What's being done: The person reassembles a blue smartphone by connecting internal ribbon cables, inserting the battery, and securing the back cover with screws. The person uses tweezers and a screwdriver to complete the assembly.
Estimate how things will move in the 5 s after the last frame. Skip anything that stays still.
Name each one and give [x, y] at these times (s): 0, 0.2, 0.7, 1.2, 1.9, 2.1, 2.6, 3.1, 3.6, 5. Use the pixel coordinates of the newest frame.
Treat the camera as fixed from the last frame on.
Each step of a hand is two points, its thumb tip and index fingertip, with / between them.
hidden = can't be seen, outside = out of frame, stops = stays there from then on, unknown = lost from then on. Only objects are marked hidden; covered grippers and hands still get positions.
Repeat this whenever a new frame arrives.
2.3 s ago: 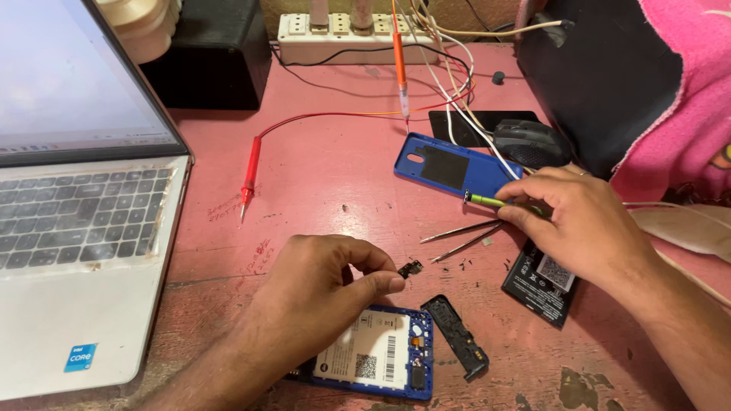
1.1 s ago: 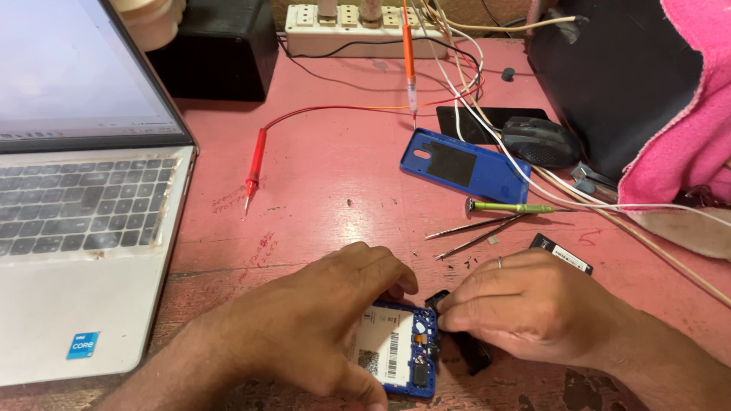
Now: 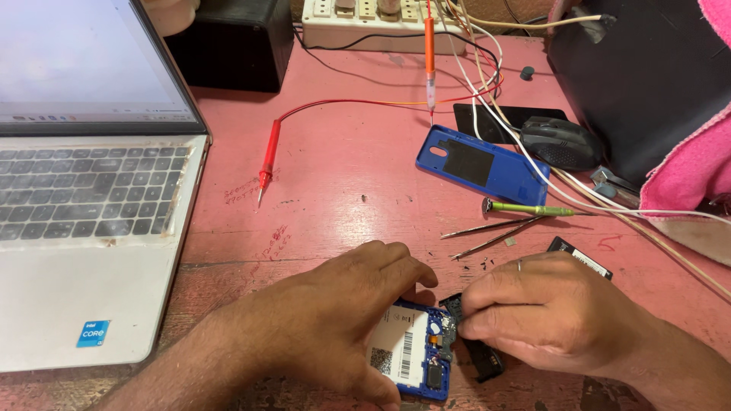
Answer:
small circuit board: [449, 328] [447, 329] [489, 305] [449, 311] [441, 336] stops
left hand: [387, 403]/[431, 287] [384, 405]/[428, 287] [387, 401]/[460, 310] [378, 403]/[427, 339] outside/[419, 339] [385, 410]/[418, 345] outside/[414, 346] outside/[417, 343] outside/[419, 342] [383, 408]/[444, 307]
right hand: [478, 341]/[474, 329] [484, 335]/[469, 326] [506, 299]/[491, 288] [468, 324]/[461, 307] [483, 379]/[456, 347] [490, 383]/[453, 349] [483, 340]/[468, 326] [478, 352]/[453, 340] [471, 361]/[459, 348] [479, 365]/[459, 354]

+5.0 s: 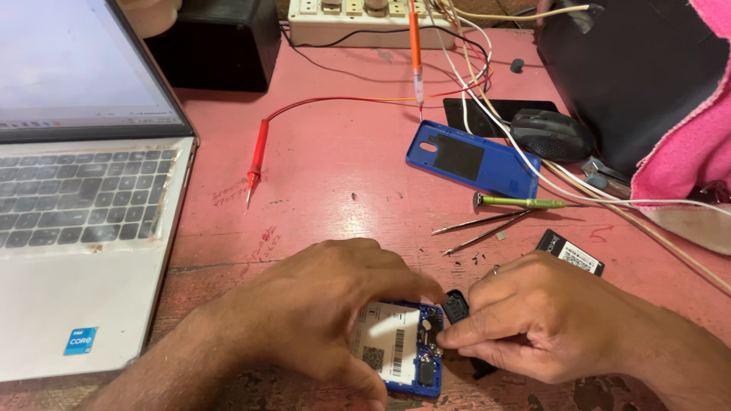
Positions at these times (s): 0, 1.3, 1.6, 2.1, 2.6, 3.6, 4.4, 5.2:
small circuit board: [435, 335] [436, 330] [435, 330] [434, 326] [436, 320] [432, 326] [435, 336] [433, 338]
left hand: [374, 405]/[434, 302] [377, 398]/[419, 346] [377, 396]/[427, 345] [377, 403]/[422, 345] [379, 398]/[419, 346] [369, 404]/[414, 332] [371, 405]/[419, 340] [375, 405]/[419, 346]
right hand: [471, 359]/[450, 349] [463, 356]/[451, 350] [464, 356]/[451, 339] [477, 363]/[449, 342] [489, 389]/[438, 338] [484, 373]/[448, 350] [461, 319]/[435, 306] [482, 328]/[441, 309]

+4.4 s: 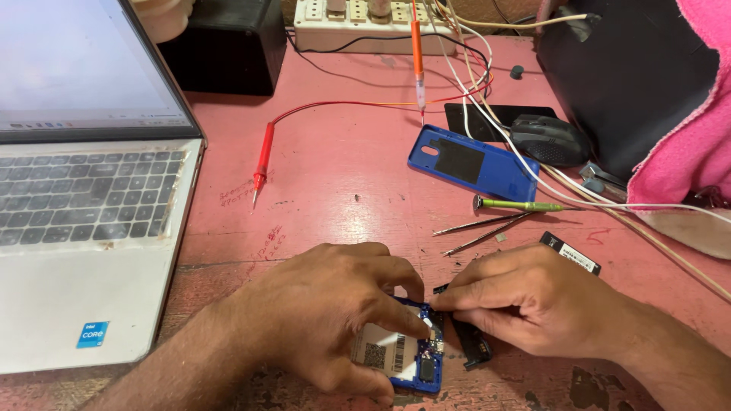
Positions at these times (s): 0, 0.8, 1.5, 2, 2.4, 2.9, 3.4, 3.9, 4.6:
opened blue smartphone: [368, 344] [368, 347] [379, 314] [392, 256] [391, 258] [393, 256] [394, 257] [396, 252] [399, 254]
small circuit board: [437, 335] [436, 337] [432, 333] [420, 327] [419, 327] [419, 329] [421, 330] [420, 328] [429, 325]
left hand: [376, 400]/[423, 338] [380, 400]/[423, 343] [365, 378]/[425, 351] [385, 358]/[410, 331] [398, 346]/[398, 322] [403, 343]/[415, 328] [399, 341]/[410, 327] [405, 341]/[411, 326] [382, 338]/[429, 325]
right hand: [463, 318]/[438, 306] [484, 328]/[443, 309] [476, 334]/[445, 320] [452, 335]/[444, 320] [452, 325]/[441, 312] [463, 324]/[442, 316] [465, 327]/[445, 318] [474, 350]/[448, 323] [464, 314]/[456, 305]

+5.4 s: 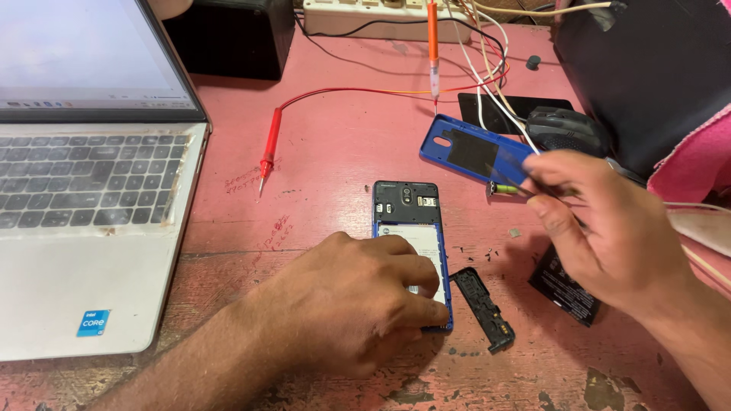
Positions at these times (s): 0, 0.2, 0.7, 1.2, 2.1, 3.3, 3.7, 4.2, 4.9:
metal tweezers: [535, 185] [528, 177] [555, 232] [507, 248] [522, 256] [520, 249] [518, 250] stops
right hand: [536, 202]/[540, 167] [530, 231]/[514, 197] [549, 242]/[486, 250] [481, 284]/[469, 280] [468, 301]/[475, 306] [467, 301]/[472, 295] [464, 304]/[469, 301] [464, 300]/[470, 295] [461, 303]/[467, 294]

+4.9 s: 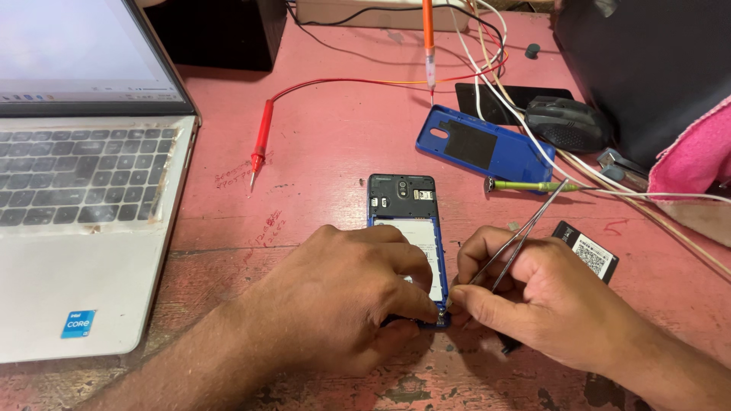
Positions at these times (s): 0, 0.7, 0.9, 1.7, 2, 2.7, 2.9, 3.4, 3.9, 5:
metal tweezers: [515, 242] [520, 240] [519, 240] [538, 218] [491, 293] [470, 323] [472, 322] [468, 322] [468, 322] [460, 372]
small circuit board: [436, 322] [436, 322] [435, 325] [434, 323] [423, 321] stops
left hand: [417, 338]/[429, 327] [412, 338]/[431, 328] [407, 340]/[440, 322] [420, 343]/[449, 310] [387, 307]/[400, 289] [393, 302]/[401, 297] [400, 306]/[420, 302] [401, 317]/[408, 307] [362, 303]/[419, 292] [403, 319]/[399, 297]
right hand: [460, 298]/[466, 288] [466, 297]/[472, 290] [460, 296]/[466, 286] [502, 251]/[490, 256] [471, 312]/[451, 307] [466, 338]/[439, 315] [465, 336]/[440, 316] [463, 337]/[440, 318] [465, 336]/[440, 318] [488, 369]/[442, 320]

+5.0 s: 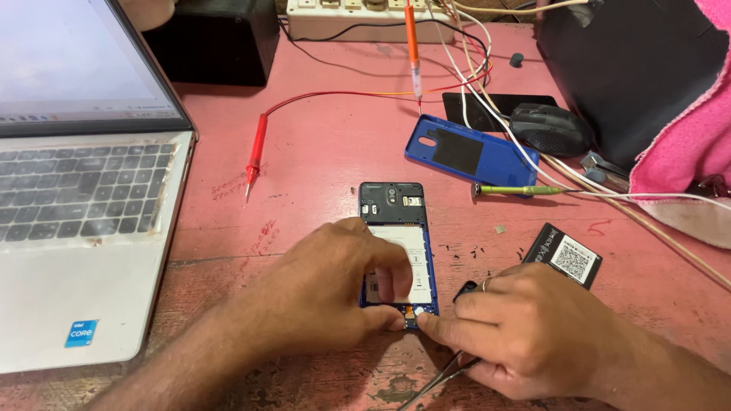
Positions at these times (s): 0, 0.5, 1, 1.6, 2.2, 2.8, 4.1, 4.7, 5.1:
opened blue smartphone: [399, 253] [398, 256] [385, 270] [385, 270] [366, 290] stops
green screwdriver: [522, 191] [522, 191] [510, 180] [501, 184] stops
metal tweezers: [448, 374] [547, 181] [489, 197] [471, 201] stops
black plastic speaker cover: [467, 291] [467, 291] [467, 291] [482, 308] [393, 342] [389, 347] [402, 342] [408, 338] [401, 342]
left hand: [391, 324]/[387, 303] [403, 331]/[403, 315] [405, 305]/[399, 292] [351, 362]/[427, 289] [345, 352]/[422, 250] [342, 356]/[419, 276] [359, 370]/[425, 245] [376, 368]/[443, 233] [369, 367]/[442, 232]
right hand: [475, 372]/[429, 325] [533, 193]/[528, 168] [485, 224]/[504, 203] [486, 324]/[499, 298] [425, 343]/[429, 320] [418, 364]/[412, 343] [446, 334]/[440, 321] [444, 329]/[439, 312] [429, 342]/[429, 327]

